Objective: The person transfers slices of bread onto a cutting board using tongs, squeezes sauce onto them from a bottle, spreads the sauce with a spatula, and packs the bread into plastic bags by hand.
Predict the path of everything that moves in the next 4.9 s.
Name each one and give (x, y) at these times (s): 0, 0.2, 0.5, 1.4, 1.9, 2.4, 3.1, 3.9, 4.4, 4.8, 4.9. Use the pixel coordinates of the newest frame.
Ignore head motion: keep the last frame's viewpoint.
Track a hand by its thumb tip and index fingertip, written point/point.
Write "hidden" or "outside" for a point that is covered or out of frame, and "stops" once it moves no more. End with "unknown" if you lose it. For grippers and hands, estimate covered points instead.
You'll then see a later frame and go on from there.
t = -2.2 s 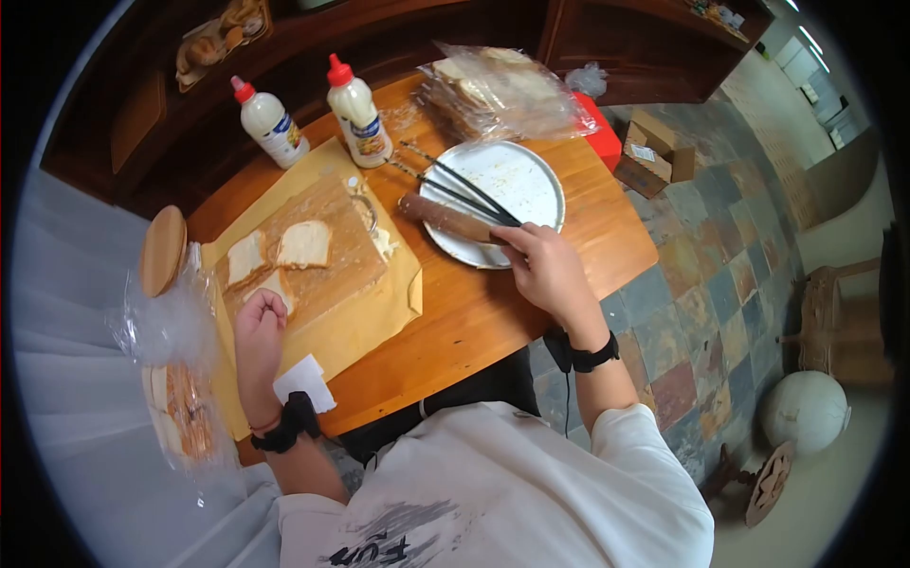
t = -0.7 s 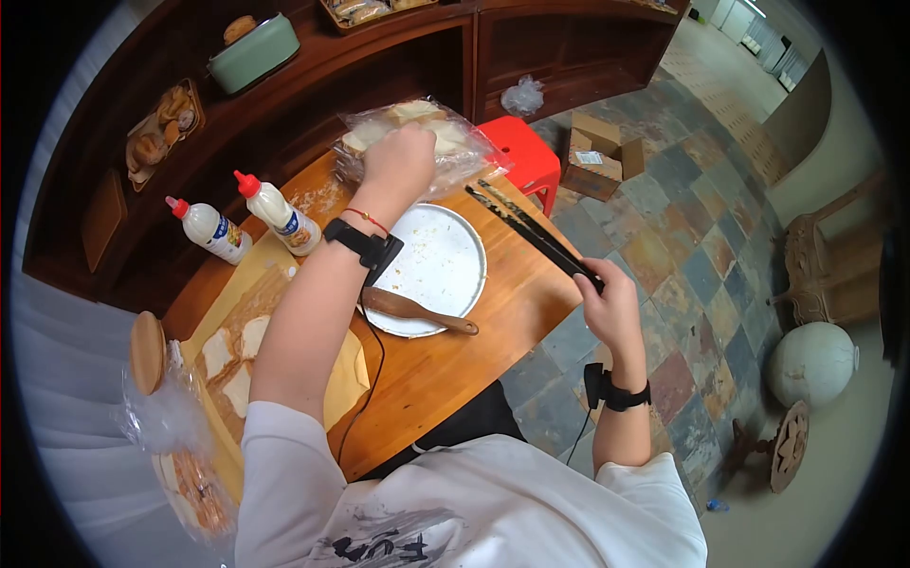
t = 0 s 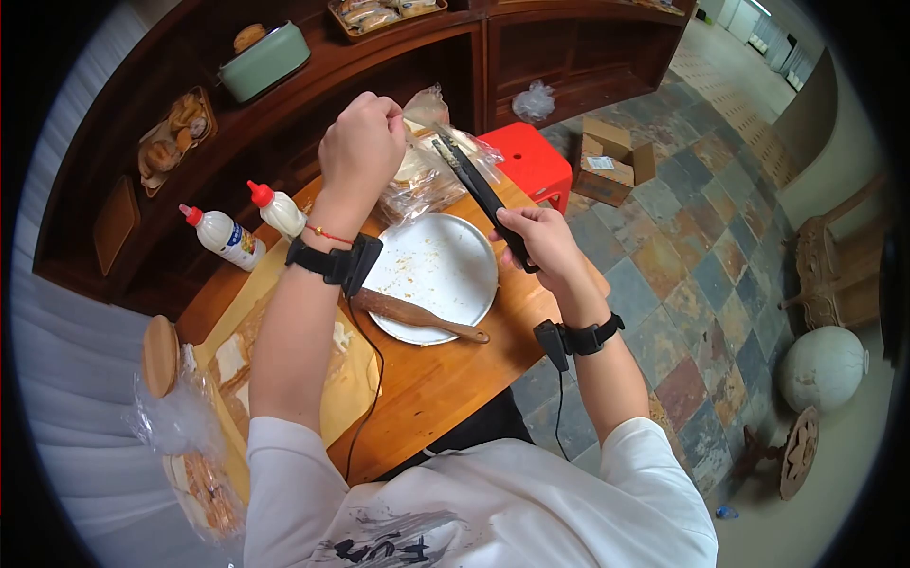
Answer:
black tongs: (483, 196) (480, 188) (481, 205) (469, 181) (464, 166) (478, 181) (502, 187) (577, 239) (553, 242) (457, 294) (434, 310)
slice of white bread: hidden hidden hidden hidden hidden hidden (418, 135) (503, 199) (460, 206) (355, 289) (337, 309)
left hand: (396, 116)/(394, 118) (387, 100)/(384, 104) (389, 132)/(386, 135) (431, 149)/(420, 145) (371, 156)/(364, 184) (355, 135)/(374, 163) (353, 154)/(364, 155) (350, 140)/(346, 156) (367, 167)/(370, 174) (248, 280)/(257, 277) (222, 315)/(231, 313)
right hand: (502, 212)/(497, 229) (500, 204)/(494, 221) (497, 216)/(496, 234) (464, 172)/(464, 178) (461, 164)/(458, 171) (467, 163)/(463, 169) (530, 195)/(528, 211) (615, 259)/(609, 279) (594, 271)/(583, 290) (500, 308)/(501, 326) (475, 321)/(478, 337)

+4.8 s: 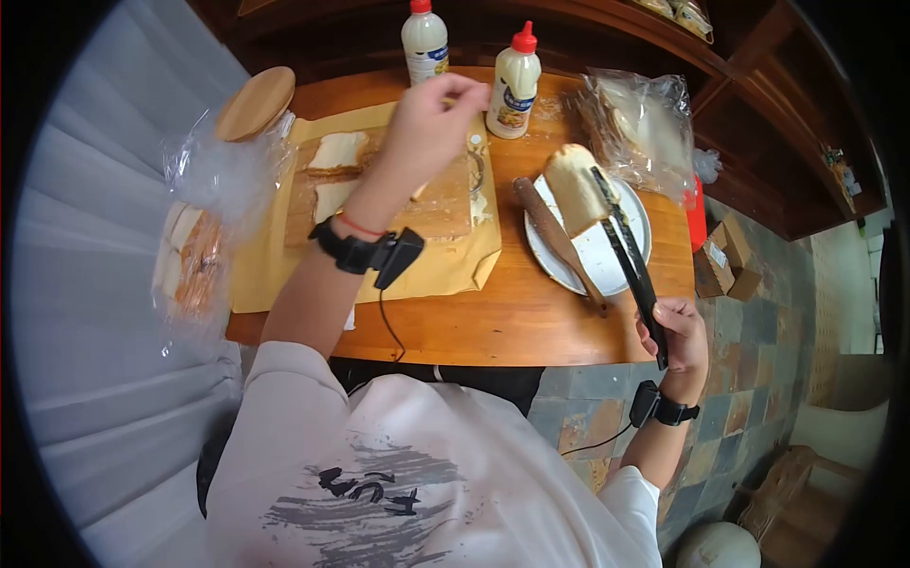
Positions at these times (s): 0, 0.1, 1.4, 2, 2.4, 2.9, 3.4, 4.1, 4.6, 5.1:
black tongs: (631, 264) (599, 261) (413, 229) (406, 215) (418, 201) (433, 183) (547, 199) (544, 210) (537, 186) (537, 186)
slice of white bread: (577, 189) (543, 189) (408, 204) (412, 184) stops
left hand: (486, 92)/(486, 98) (420, 97)/(424, 105) (293, 172)/(295, 186) (305, 174)/(312, 178) (299, 175)/(306, 198) (296, 175)/(303, 199) (301, 179)/(307, 192) (313, 90)/(318, 111) (326, 73)/(338, 82) (306, 84)/(310, 97)
right hand: (659, 303)/(640, 316) (634, 297)/(619, 310) (521, 263)/(531, 267) (519, 246)/(535, 242) (521, 228)/(534, 230) (539, 209)/(558, 220) (613, 241)/(620, 242) (613, 223)/(621, 218) (504, 96)/(524, 99) (543, 70)/(540, 80)

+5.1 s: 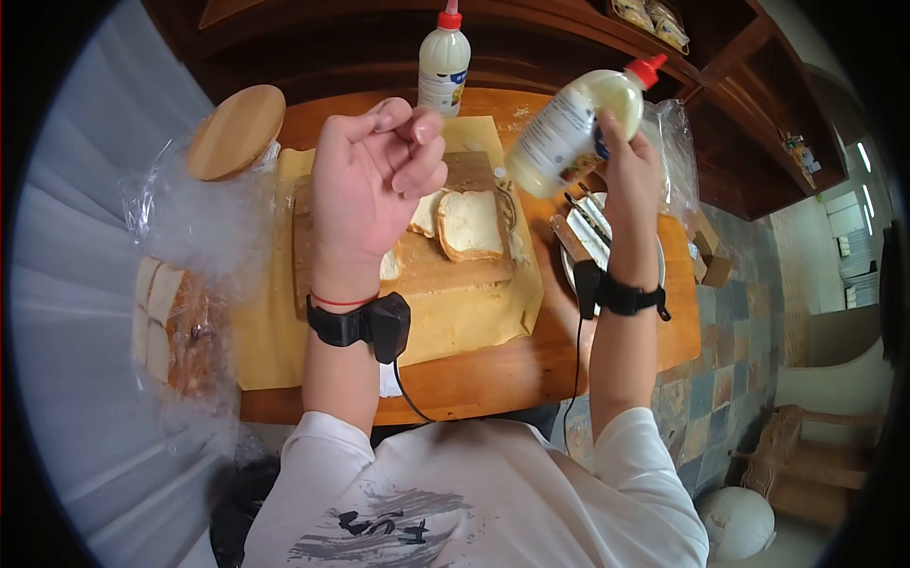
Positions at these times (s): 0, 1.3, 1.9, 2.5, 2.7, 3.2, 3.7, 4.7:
red-capped sauce bottle: (576, 131) (600, 167) (600, 163) (600, 163) (601, 163) (599, 163) stops
left hand: (371, 113)/(379, 133) (473, 153)/(470, 165) (467, 193)/(470, 181) (489, 198)/(478, 193) (494, 186)/(484, 196) (501, 213)/(490, 208) (510, 227)/(510, 229) (496, 228)/(486, 217)
right hand: (603, 115)/(590, 122) (571, 183)/(563, 150) (622, 146)/(581, 125) (619, 144)/(585, 125) (620, 147)/(585, 128) (623, 149)/(590, 129) (619, 151)/(585, 132) (616, 152)/(575, 131)

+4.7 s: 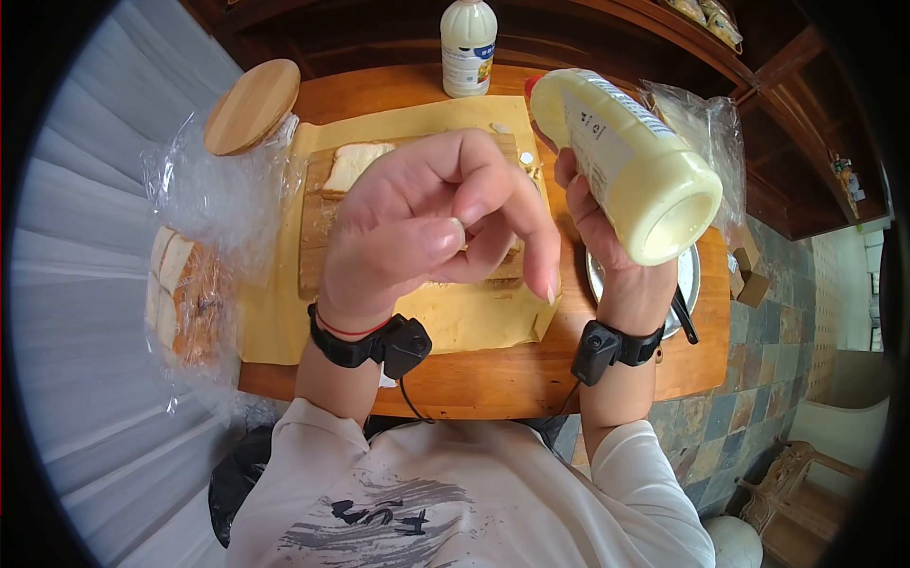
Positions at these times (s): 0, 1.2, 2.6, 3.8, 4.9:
red-capped sauce bottle: (623, 159) (571, 146) (521, 121) (524, 132) (559, 109)
left hand: (450, 235)/(450, 216) (506, 172)/(520, 87) (502, 172)/(490, 143) (500, 189)/(489, 161) (523, 163)/(509, 123)
right hand: (652, 144)/(606, 116) (637, 124)/(566, 103) (506, 178)/(514, 149) (503, 188)/(507, 161) (534, 167)/(550, 126)

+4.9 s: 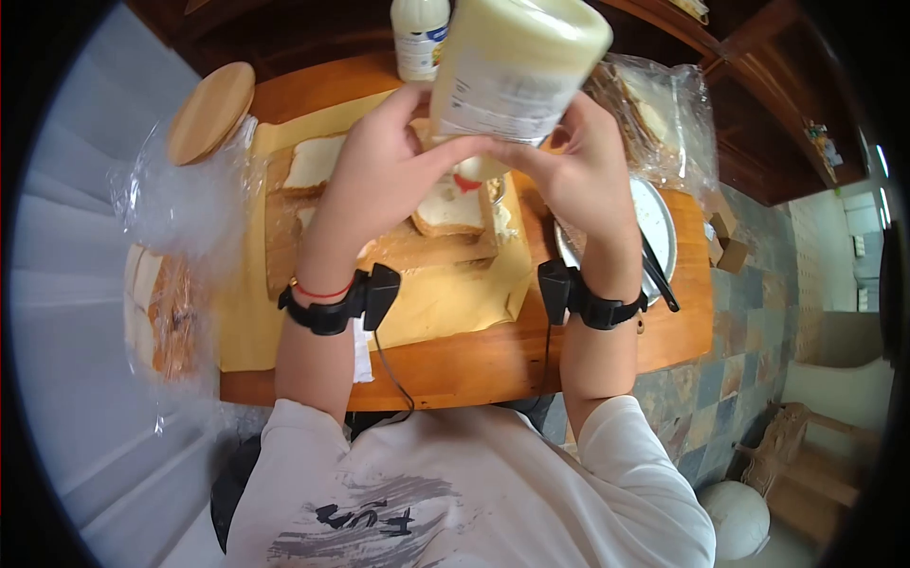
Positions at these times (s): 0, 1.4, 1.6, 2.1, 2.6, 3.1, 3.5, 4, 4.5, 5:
red-capped sauce bottle: (509, 78) (541, 95) (542, 92) (546, 90) (537, 85) stops
wooden spatula: (625, 299) (625, 299) (625, 299) (625, 299) (625, 299) (587, 254) (572, 260) (505, 226) (518, 229) (515, 244)
left hand: (476, 137)/(461, 99) (436, 121)/(422, 132) (440, 118)/(430, 125) (445, 121)/(439, 122) (419, 88)/(427, 111) (386, 66)/(389, 115) (363, 63)/(363, 112) stops
right hand: (488, 140)/(503, 98) (542, 104)/(565, 111) (543, 104)/(565, 112) (540, 100)/(574, 110) (583, 104)/(598, 102) (624, 292)/(633, 281) (628, 296)/(634, 282) (567, 281)/(558, 246) (581, 285)/(574, 253) (581, 287)/(571, 257)

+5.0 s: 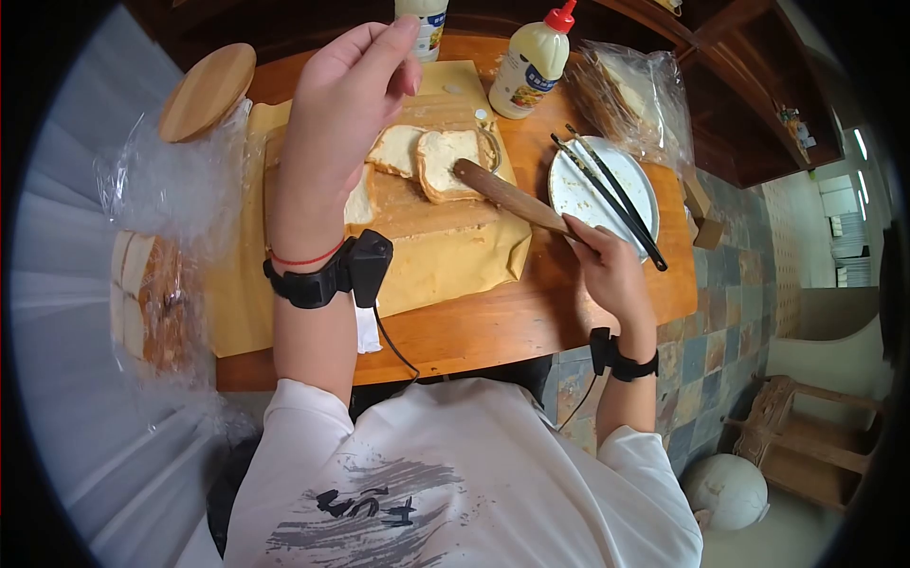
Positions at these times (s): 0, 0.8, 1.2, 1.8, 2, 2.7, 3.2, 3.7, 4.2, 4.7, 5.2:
wooden spatula: (519, 203) (507, 173) (536, 191) (540, 211) (510, 222) (519, 187) (501, 180) (589, 201) (613, 215) stops
empty clear plastic bag: hidden hidden hidden hidden hidden (663, 103) (663, 103) (663, 103) (663, 103) (658, 101) (697, 74)
left hand: (412, 22)/(407, 65) (420, 20)/(412, 66) (417, 19)/(410, 65) (416, 24)/(418, 63) (420, 25)/(423, 62) (348, 12)/(337, 65) (363, 12)/(367, 41) (396, 35)/(396, 44) (395, 35)/(405, 44) (367, 15)/(390, 38) (292, 12)/(331, 35)
right hand: (578, 245)/(567, 218) (560, 231)/(552, 201) (587, 241)/(578, 216) (595, 256)/(586, 230) (571, 261)/(560, 236) (566, 230)/(559, 209) (557, 223)/(551, 202) (618, 249)/(619, 228) (623, 252)/(625, 235) (690, 161)/(701, 155) (757, 97)/(754, 98)

